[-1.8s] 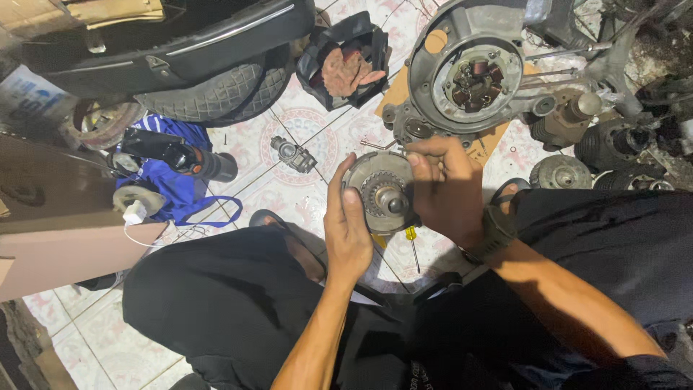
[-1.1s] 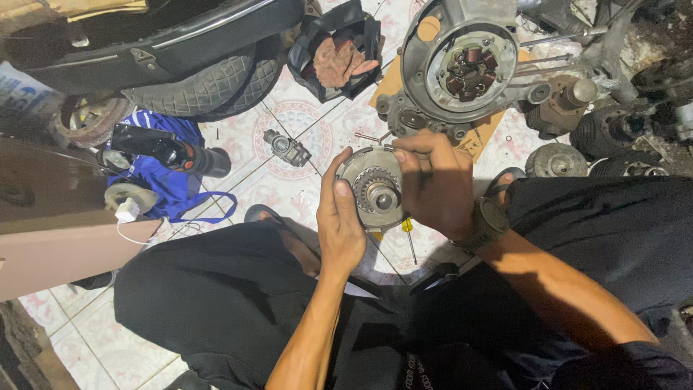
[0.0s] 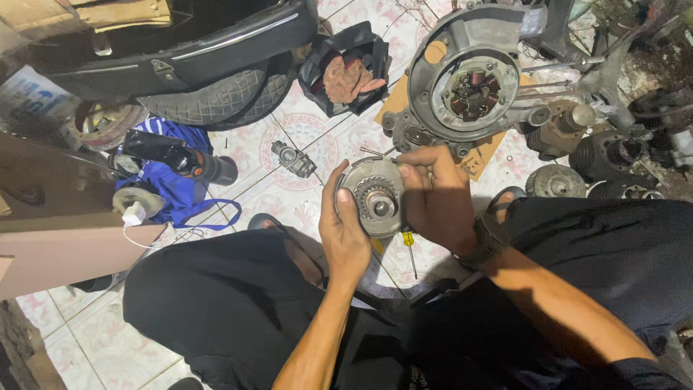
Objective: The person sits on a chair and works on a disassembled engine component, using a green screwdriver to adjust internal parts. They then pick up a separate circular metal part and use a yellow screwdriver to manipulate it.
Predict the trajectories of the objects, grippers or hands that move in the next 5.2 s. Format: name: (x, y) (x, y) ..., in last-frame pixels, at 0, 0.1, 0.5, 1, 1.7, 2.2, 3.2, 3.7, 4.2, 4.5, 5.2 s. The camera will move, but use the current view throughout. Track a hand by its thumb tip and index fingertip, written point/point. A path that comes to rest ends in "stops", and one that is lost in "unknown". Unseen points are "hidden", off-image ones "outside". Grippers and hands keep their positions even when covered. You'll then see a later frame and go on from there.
left hand: (341, 198)/(343, 167) (342, 197)/(345, 168) (339, 191)/(342, 165) (343, 197)/(349, 172) (348, 188)/(346, 172) (362, 180)/(349, 169) (359, 179)/(351, 174) (357, 179)/(349, 173) (349, 178)/(346, 172) stops
right hand: (411, 166)/(404, 162) (408, 165)/(402, 161) (405, 166)/(402, 160) (408, 189)/(413, 191) (399, 196)/(409, 202) (393, 198)/(405, 211) (388, 206)/(398, 202) (390, 204)/(404, 195) (385, 201)/(409, 195) (391, 198)/(401, 183) (385, 206)/(378, 178)

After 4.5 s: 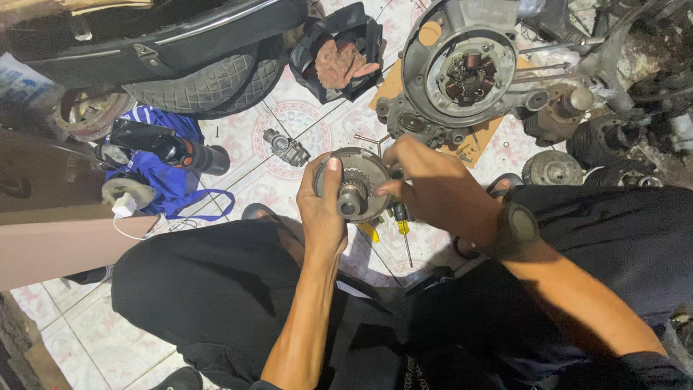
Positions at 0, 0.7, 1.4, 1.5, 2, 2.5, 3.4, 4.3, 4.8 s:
round metal clutch assembly with gear: (355, 185) (351, 188) (359, 190) (359, 192) (368, 186) (370, 190) (372, 188) (399, 184) (390, 182)
left hand: (335, 167)/(337, 162) (333, 168)/(336, 165) (344, 169)/(344, 166) (343, 170)/(342, 166) (347, 175)/(350, 162) (354, 179)/(354, 167) (353, 174)/(355, 165) (364, 188)/(364, 147) (357, 186)/(361, 149)
right hand: (381, 186)/(391, 170) (374, 194)/(366, 165) (383, 191)/(376, 173) (389, 192)/(381, 161) (374, 176)/(365, 147) (373, 172)/(365, 159) (378, 163)/(361, 152) (404, 153)/(392, 140) (405, 156)/(394, 138)

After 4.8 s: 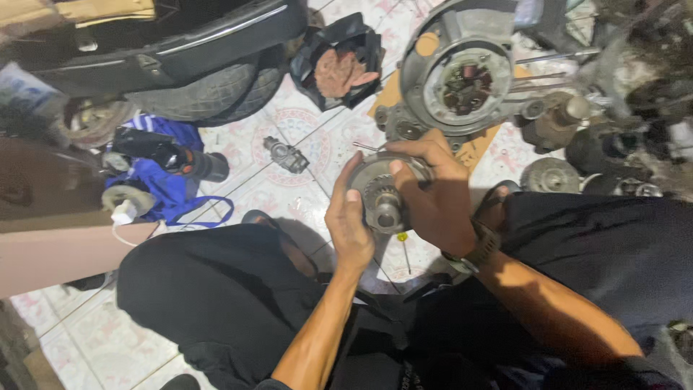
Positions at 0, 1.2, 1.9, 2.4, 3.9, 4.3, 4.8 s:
round metal clutch assembly with gear: (388, 192) (375, 183) (413, 207) (411, 234) (415, 204) (389, 183) (393, 180)
dark threaded metal bolt: hidden (337, 182) hidden hidden hidden (343, 188) (359, 192)
left hand: (355, 196)/(360, 158) (386, 192)/(362, 164) (368, 193)/(395, 169) (368, 206)/(408, 181) (408, 234)/(381, 169) (406, 219)/(358, 161) (399, 209)/(340, 143)
right hand: (402, 166)/(392, 149) (412, 164)/(415, 195) (427, 175)/(411, 150) (434, 217)/(422, 182) (423, 155)/(415, 158) (415, 150)/(421, 180) (429, 138)/(434, 174)

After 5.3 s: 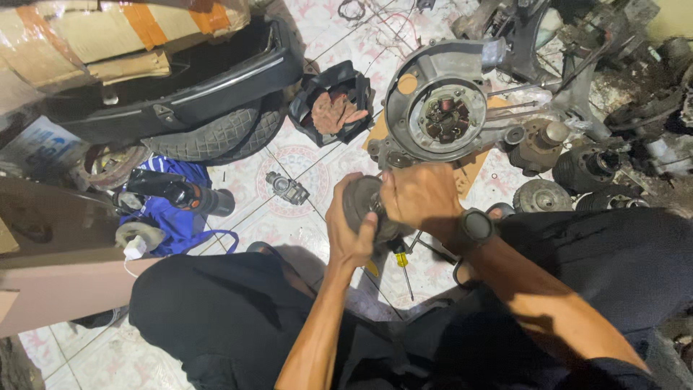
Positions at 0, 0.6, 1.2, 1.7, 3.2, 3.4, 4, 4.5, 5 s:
round metal clutch assembly with gear: (370, 208) (369, 211) (370, 219) (371, 210) (371, 215) (370, 210) (372, 221) (379, 218) (375, 231)
left hand: (376, 218)/(360, 177) (369, 222)/(358, 183) (365, 220)/(365, 184) (369, 218)/(364, 184) (366, 221)/(369, 184) (376, 220)/(350, 176) (364, 223)/(371, 192) (346, 195)/(379, 185) (337, 208)/(369, 199)
right hand: (376, 178)/(399, 196) (377, 190)/(395, 203) (372, 195)/(394, 208) (374, 196)/(395, 206) (372, 201)/(393, 211) (377, 177)/(400, 202) (374, 204)/(395, 213) (380, 182)/(401, 205) (368, 197)/(391, 212)

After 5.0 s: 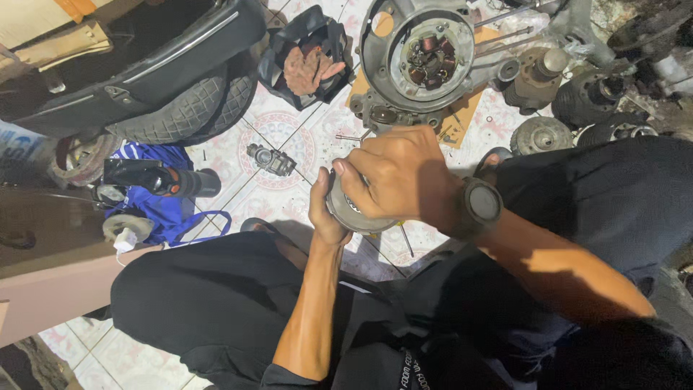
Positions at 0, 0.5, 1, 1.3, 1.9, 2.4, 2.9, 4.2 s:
round metal clutch assembly with gear: (361, 200) (353, 180) (355, 198) (352, 190) (351, 195) (348, 191) (353, 191) (354, 190)
left hand: (320, 178)/(354, 163) (347, 181)/(333, 153) (344, 190)/(353, 171) (349, 190)/(340, 163) (346, 186)/(352, 168) (337, 188)/(346, 167) (340, 188)/(351, 167) (338, 189)/(355, 167)
right hand: (341, 168)/(370, 181) (351, 147)/(380, 162) (352, 179)/(375, 185) (360, 164)/(385, 177) (351, 183)/(373, 183) (357, 192)/(368, 178) (362, 191)/(365, 169) (358, 189)/(364, 175)

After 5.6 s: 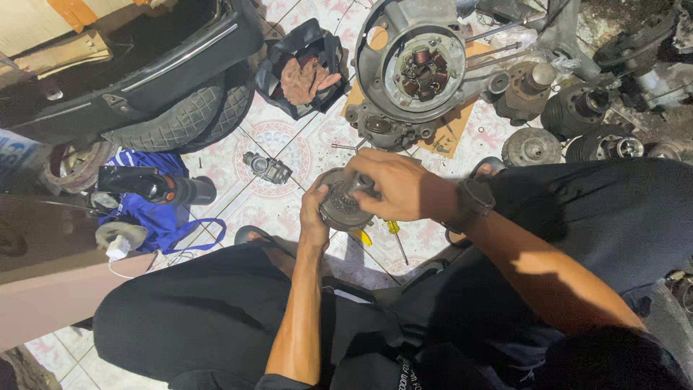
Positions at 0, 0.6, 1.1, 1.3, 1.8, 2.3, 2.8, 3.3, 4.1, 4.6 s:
round metal clutch assembly with gear: (345, 199) (345, 198) (345, 199) (345, 199) (347, 199) (348, 199) (345, 198) (342, 199) (343, 186) (396, 134)
left hand: (330, 193)/(346, 175) (332, 192)/(348, 176) (333, 191)/(345, 175) (332, 191)/(345, 175) (332, 192)/(347, 175) (334, 192)/(348, 175) (322, 184)/(335, 171) (316, 180)/(340, 171) (334, 193)/(343, 201) (312, 182)/(327, 183)
right hand: (354, 200)/(348, 179) (356, 193)/(356, 180) (357, 199)/(356, 184) (355, 204)/(357, 182) (353, 199)/(367, 183) (358, 197)/(360, 184) (365, 182)/(352, 164) (347, 216)/(350, 189) (351, 196)/(351, 174) (406, 137)/(411, 118)

